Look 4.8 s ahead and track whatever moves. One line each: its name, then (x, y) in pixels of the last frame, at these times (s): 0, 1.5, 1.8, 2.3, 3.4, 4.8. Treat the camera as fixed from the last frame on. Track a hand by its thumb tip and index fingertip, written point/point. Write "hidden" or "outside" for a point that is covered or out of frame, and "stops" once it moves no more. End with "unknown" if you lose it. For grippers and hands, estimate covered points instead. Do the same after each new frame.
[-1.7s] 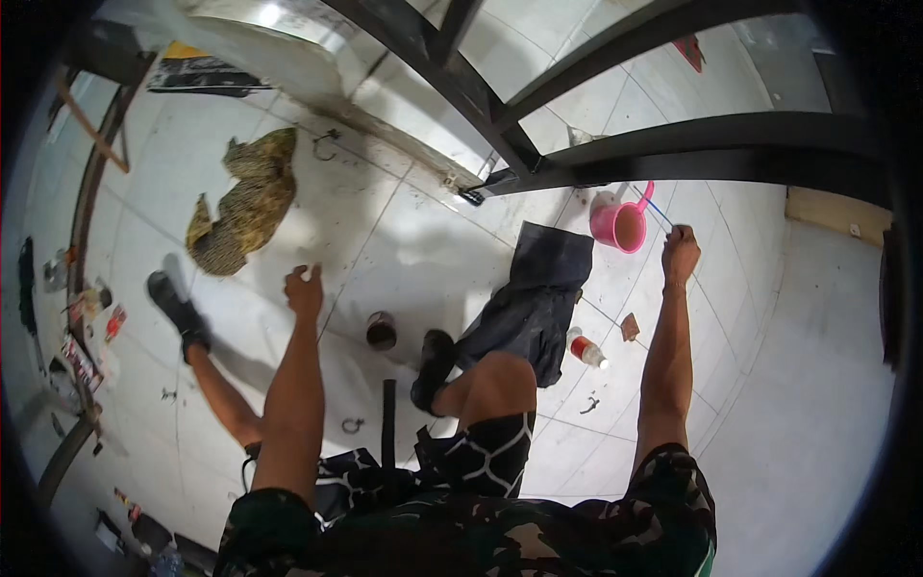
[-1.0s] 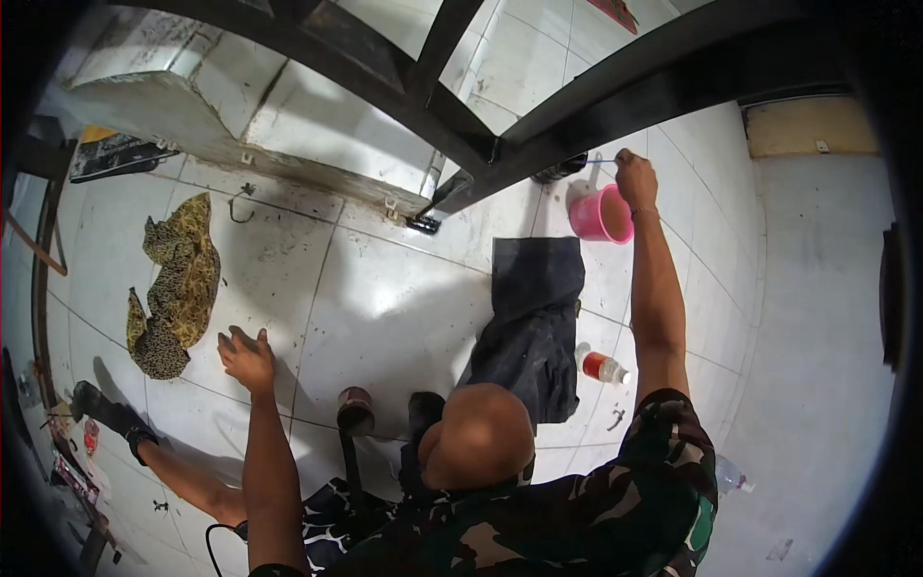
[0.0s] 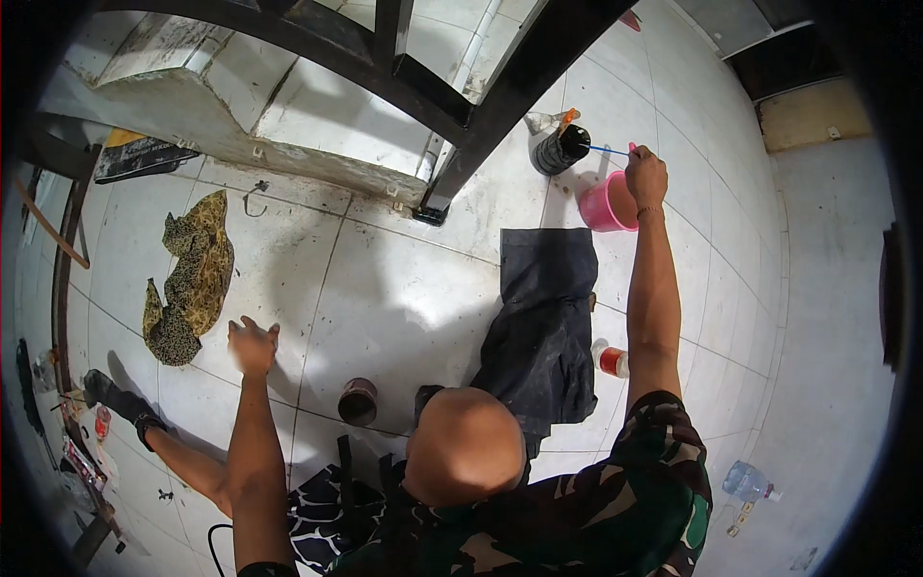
thin blue paintbrush: (610, 150) (595, 151) (600, 142) (593, 239) (433, 239) (418, 224)
left hand: (276, 329)/(244, 317) (273, 329)/(242, 320) (276, 329)/(244, 321) (270, 330)/(246, 322) (419, 268)/(421, 255) (404, 256)/(406, 239)
right hand: (634, 154)/(634, 156) (620, 140)/(619, 141) (620, 138)/(620, 142) (602, 268)/(588, 276) (457, 295)/(439, 293) (472, 316)/(457, 321)

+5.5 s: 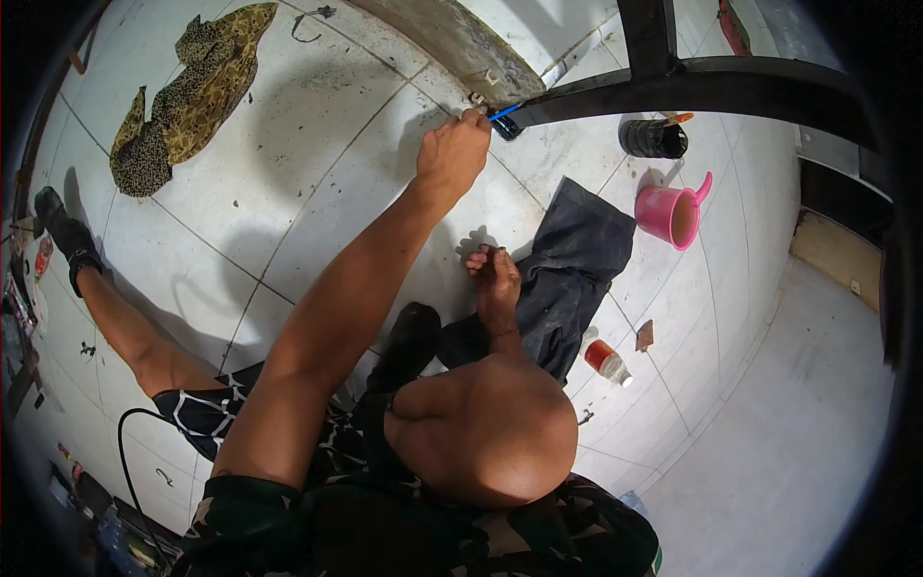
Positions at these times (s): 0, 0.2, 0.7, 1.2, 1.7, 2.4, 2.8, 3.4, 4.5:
right hand: (503, 250)/(483, 250) (506, 250)/(485, 248) (485, 247)/(465, 250) (489, 244)/(468, 249) stops

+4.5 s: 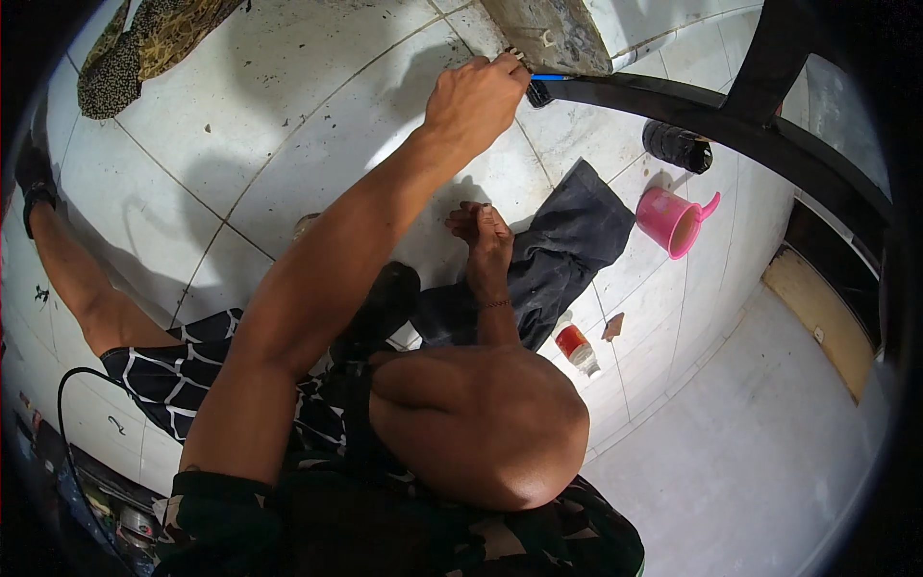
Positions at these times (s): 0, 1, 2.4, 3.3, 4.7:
thin blue paintbrush: (545, 78) (556, 78) (580, 82) (556, 86) (545, 85)
left hand: (500, 83)/(507, 80) (509, 87)/(520, 80) (550, 105)/(549, 97) (517, 99)/(522, 93) (497, 97)/(511, 92)

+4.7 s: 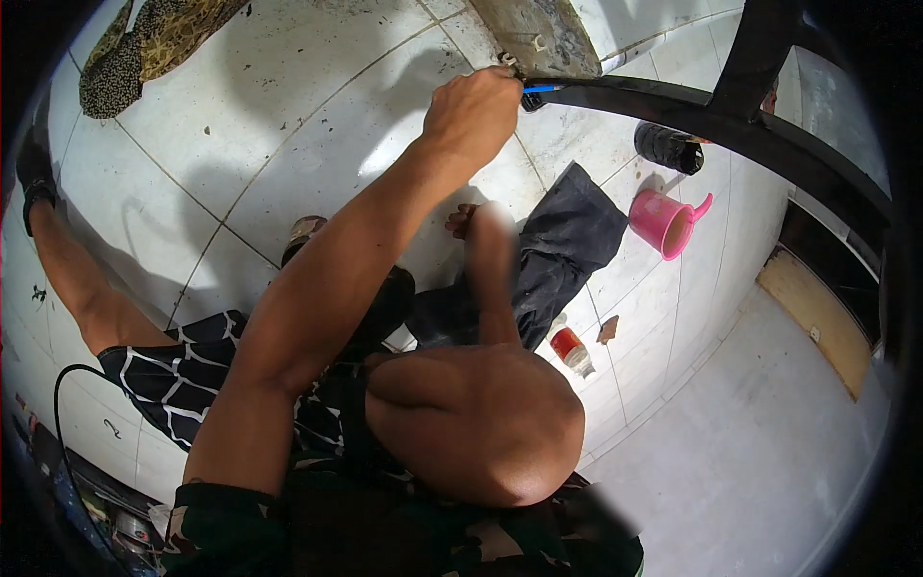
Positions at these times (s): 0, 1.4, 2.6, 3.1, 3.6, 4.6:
thin blue paintbrush: (537, 89) (507, 89) (523, 81) (516, 84) (512, 86) (530, 84)
left hand: (490, 101)/(504, 97) (473, 99)/(478, 95) (480, 90)/(494, 85) (475, 91)/(488, 87) (465, 92)/(480, 88) (474, 93)/(494, 84)

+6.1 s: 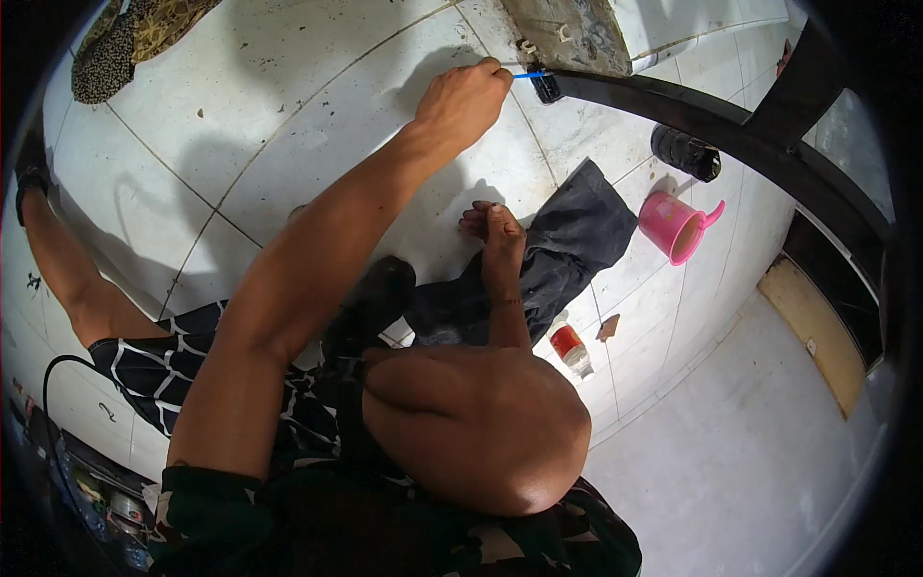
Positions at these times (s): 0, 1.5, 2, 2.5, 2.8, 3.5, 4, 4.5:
left hand: (483, 89)/(494, 84) (508, 83)/(504, 85) (499, 92)/(503, 90) (489, 96)/(491, 96) (485, 97)/(489, 96) (510, 104)/(504, 101) (501, 103)/(494, 102) (514, 116)/(506, 113)

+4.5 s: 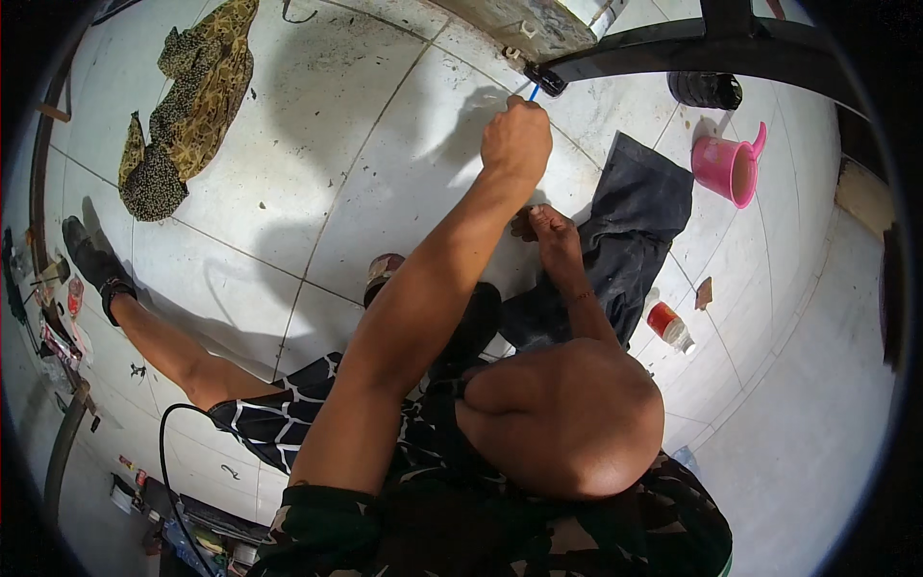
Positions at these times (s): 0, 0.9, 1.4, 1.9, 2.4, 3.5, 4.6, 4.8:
thin blue paintbrush: (535, 92) (552, 108) (530, 85) (509, 85) (518, 90) (552, 107) (534, 89) (523, 82)
left hand: (530, 119)/(523, 119) (546, 133)/(539, 132) (509, 104)/(508, 108) (488, 112)/(490, 113) (515, 121)/(507, 121) (539, 129)/(532, 127) (511, 110)/(512, 112) (499, 106)/(500, 106)

